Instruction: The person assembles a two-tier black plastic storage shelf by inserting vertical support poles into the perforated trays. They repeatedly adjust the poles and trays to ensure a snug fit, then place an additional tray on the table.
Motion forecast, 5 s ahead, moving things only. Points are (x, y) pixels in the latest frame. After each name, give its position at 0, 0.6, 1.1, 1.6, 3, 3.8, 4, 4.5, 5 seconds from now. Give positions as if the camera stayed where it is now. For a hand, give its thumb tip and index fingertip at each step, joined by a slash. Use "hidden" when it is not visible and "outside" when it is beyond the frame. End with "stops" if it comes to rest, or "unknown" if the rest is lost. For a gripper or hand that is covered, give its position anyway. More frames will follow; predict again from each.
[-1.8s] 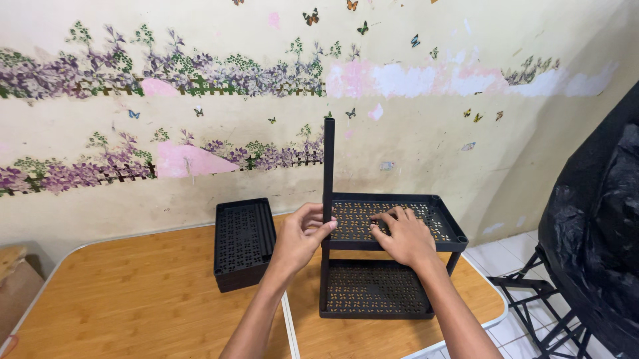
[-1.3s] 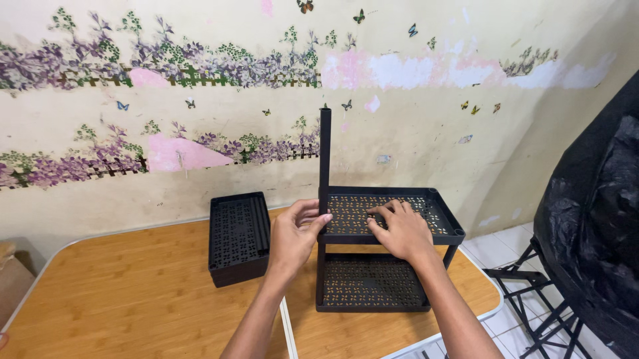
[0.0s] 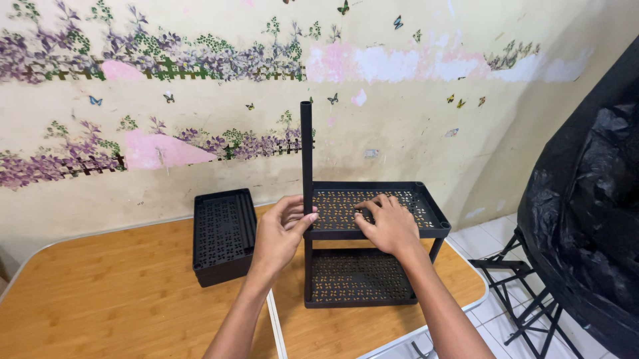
left hand: (314, 216)/(310, 200) (313, 217)/(310, 202) (316, 221)/(311, 202) (307, 221)/(312, 203) (312, 222)/(313, 199) (314, 224)/(313, 202) (320, 220)/(306, 211) (317, 216)/(306, 208) (317, 208)/(298, 207)

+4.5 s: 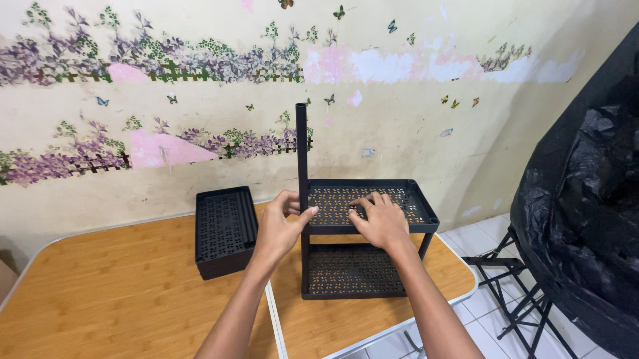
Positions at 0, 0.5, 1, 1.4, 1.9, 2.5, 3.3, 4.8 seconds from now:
black plastic support pole: (303, 165) (296, 164) (293, 164) (263, 151) (269, 209) (212, 238) (229, 222) (236, 217)
left hand: (314, 211)/(305, 203) (315, 203)/(296, 202) (312, 203)/(296, 191) (293, 190)/(278, 192) (281, 234)/(275, 234) (239, 267)/(233, 269) (235, 239)/(225, 230) (244, 238)/(238, 228)
right hand: (351, 213)/(355, 203) (351, 213)/(355, 204) (351, 214)/(355, 204) (351, 214)/(356, 207) (348, 206)/(346, 197) (231, 289)/(238, 260) (242, 253)/(245, 228) (244, 281)/(249, 236)

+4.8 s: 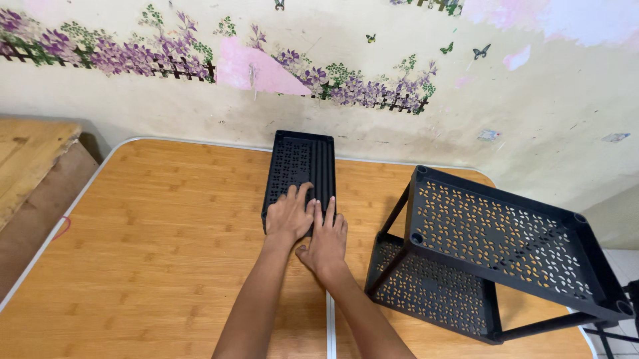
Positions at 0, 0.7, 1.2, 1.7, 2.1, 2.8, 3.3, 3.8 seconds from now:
left hand: (313, 202)/(308, 186) (313, 202)/(310, 184) (313, 205)/(306, 184) (349, 204)/(344, 177) (434, 201)/(416, 169) (420, 223)/(414, 198) (400, 212)/(414, 194) (381, 231)/(398, 209)
right hand: (301, 249)/(319, 201) (293, 250)/(320, 201) (306, 252)/(323, 202) (341, 245)/(338, 205) (451, 220)/(457, 208) (436, 231)/(443, 211) (424, 246)/(442, 216) (402, 265)/(426, 215)

